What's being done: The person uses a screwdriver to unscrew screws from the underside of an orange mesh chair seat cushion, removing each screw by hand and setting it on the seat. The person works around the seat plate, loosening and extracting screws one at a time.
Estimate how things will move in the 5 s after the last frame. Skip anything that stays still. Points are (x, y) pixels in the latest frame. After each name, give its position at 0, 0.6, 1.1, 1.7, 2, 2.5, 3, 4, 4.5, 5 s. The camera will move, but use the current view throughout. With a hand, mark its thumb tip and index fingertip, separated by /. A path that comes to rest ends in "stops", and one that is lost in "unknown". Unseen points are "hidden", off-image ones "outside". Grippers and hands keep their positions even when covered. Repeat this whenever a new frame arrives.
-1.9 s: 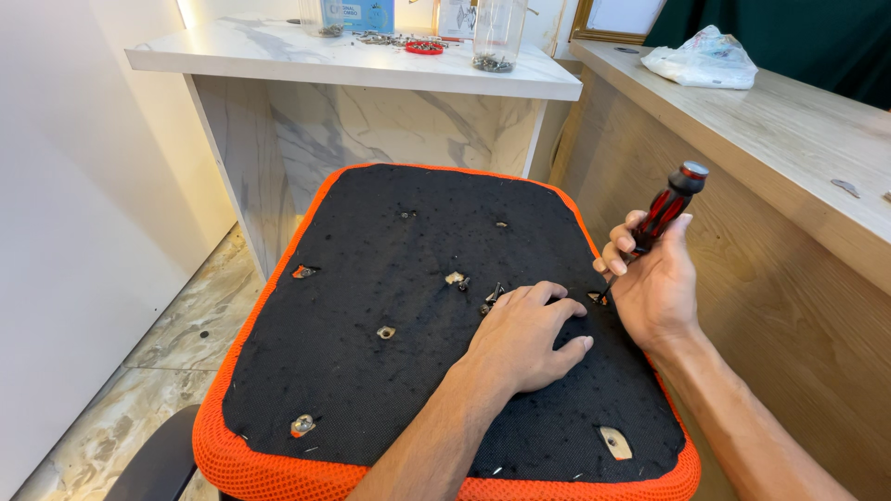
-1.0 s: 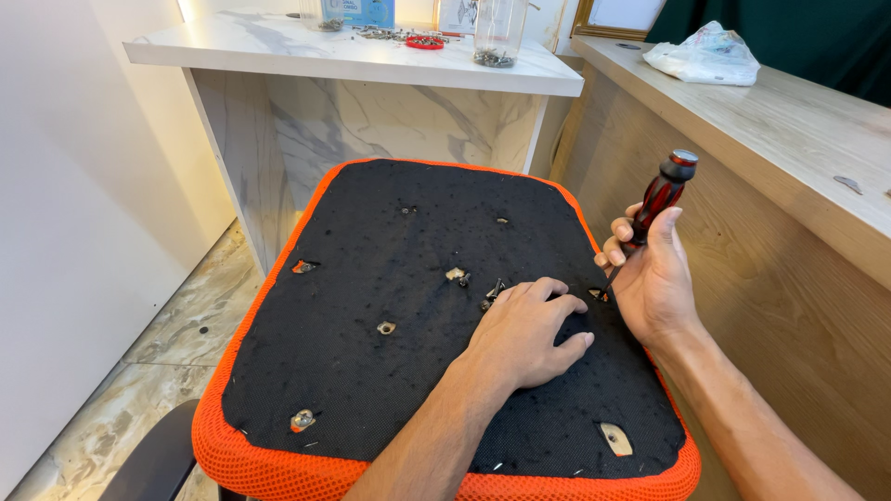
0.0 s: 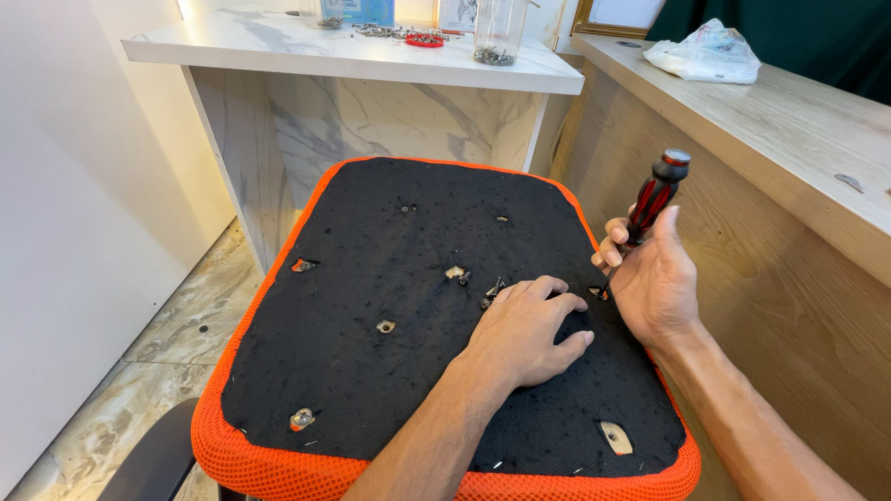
right hand: (681, 211)/(635, 219) (686, 200)/(627, 218) (687, 211)/(633, 219) (657, 215)/(632, 220) (672, 211)/(627, 218) (667, 211)/(631, 213) (679, 201)/(623, 217) (682, 206)/(633, 213) (683, 204)/(630, 214) (674, 211)/(628, 219)

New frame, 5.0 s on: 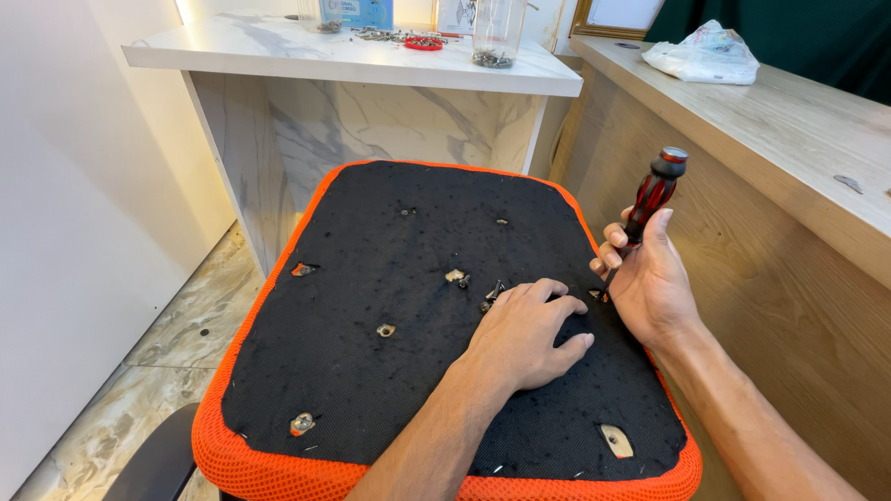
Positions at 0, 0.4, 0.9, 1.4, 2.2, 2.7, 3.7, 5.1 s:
right hand: (674, 213)/(628, 221) (674, 210)/(629, 219) (672, 207)/(631, 212) (688, 210)/(635, 216) (696, 208)/(639, 214) (669, 211)/(631, 213) (678, 204)/(627, 217) (688, 211)/(643, 214)

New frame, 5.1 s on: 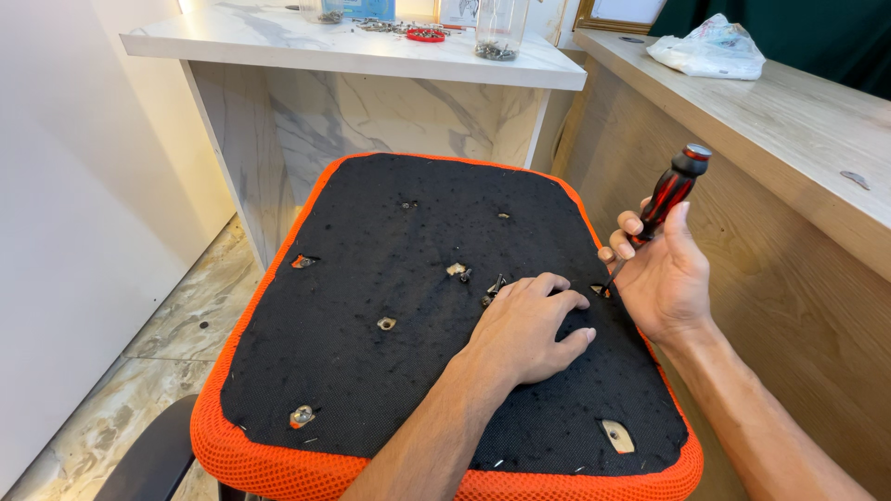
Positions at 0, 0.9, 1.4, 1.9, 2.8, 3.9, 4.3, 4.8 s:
red and black screwdriver: (663, 202) (651, 206) (647, 203) (654, 200) (670, 205) (693, 218) (697, 217) (656, 237)
right hand: (692, 206)/(646, 209) (687, 198)/(628, 212) (685, 207)/(638, 213) (679, 201)/(642, 209) (702, 199)/(645, 211) (733, 213)/(681, 211) (736, 212)/(684, 213) (626, 222)/(631, 236)

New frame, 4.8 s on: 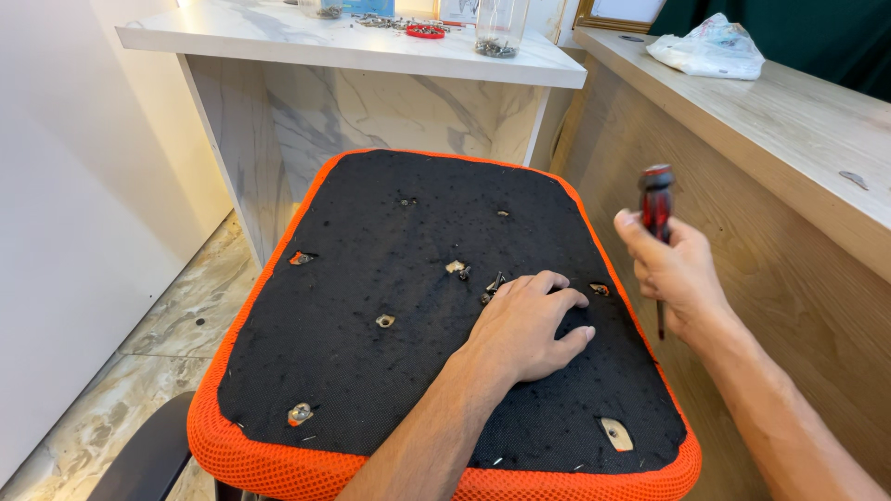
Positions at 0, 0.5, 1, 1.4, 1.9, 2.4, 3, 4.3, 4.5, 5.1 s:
red and black screwdriver: (657, 237) (626, 281) (611, 279) (611, 278) (617, 276) (616, 271) (623, 262) (509, 318) (510, 319) (640, 285)
dark metal screw: (606, 288) hidden hidden hidden hidden hidden hidden (462, 291) stops
left hand: (587, 338)/(580, 306) (587, 337)/(579, 306) (587, 338)/(580, 306) (587, 338)/(580, 306) (588, 338)/(579, 306) (587, 338)/(581, 307) (587, 339)/(580, 307) (297, 412)/(316, 339) (302, 414)/(316, 341) (287, 374)/(282, 314)
right hand: (627, 221)/(632, 235) (598, 296)/(623, 290) (605, 295)/(617, 286) (601, 294)/(622, 295) (593, 293)/(627, 304) (599, 281)/(625, 287) (596, 271)/(625, 274) (492, 324)/(482, 303) (495, 326)/(488, 296) (611, 291)/(651, 330)

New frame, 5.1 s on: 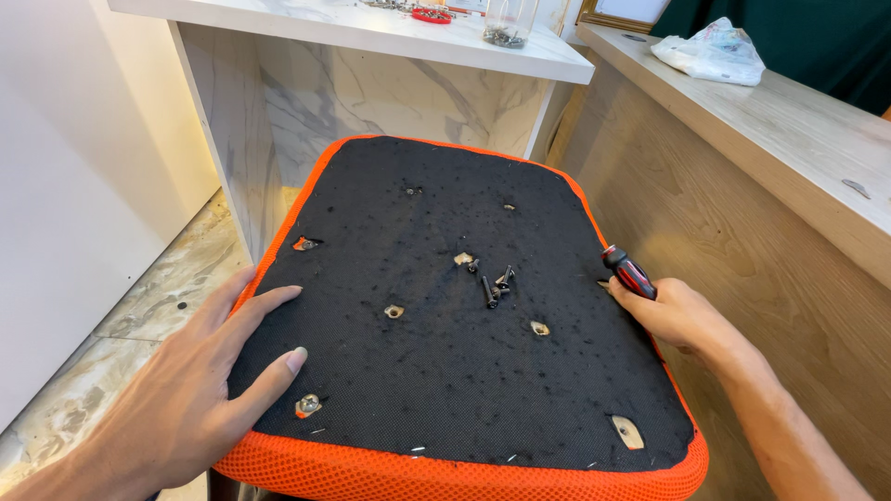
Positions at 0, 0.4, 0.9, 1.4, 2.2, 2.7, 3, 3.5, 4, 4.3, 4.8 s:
red and black screwdriver: (639, 283) (632, 273) (617, 249) (341, 244) (376, 230) (364, 242) (349, 241) (351, 254) (337, 259) (341, 258) (356, 274)
left hand: (293, 360)/(286, 298) (308, 334)/(301, 280) (316, 346)/(330, 291) (322, 343)/(331, 287) (314, 382)/(339, 360) (328, 380)/(338, 366) (332, 384)/(337, 374) (336, 385)/(352, 355) (341, 384)/(345, 369) stops
right hand: (611, 288)/(648, 328) (605, 271)/(616, 308) (583, 222)/(577, 256) (354, 214)/(323, 215) (387, 236)/(361, 199) (375, 240)/(340, 201) (361, 246)/(319, 211) (385, 241)/(314, 253) (370, 251)/(311, 261) (376, 243)/(325, 289) (375, 167)/(340, 181)

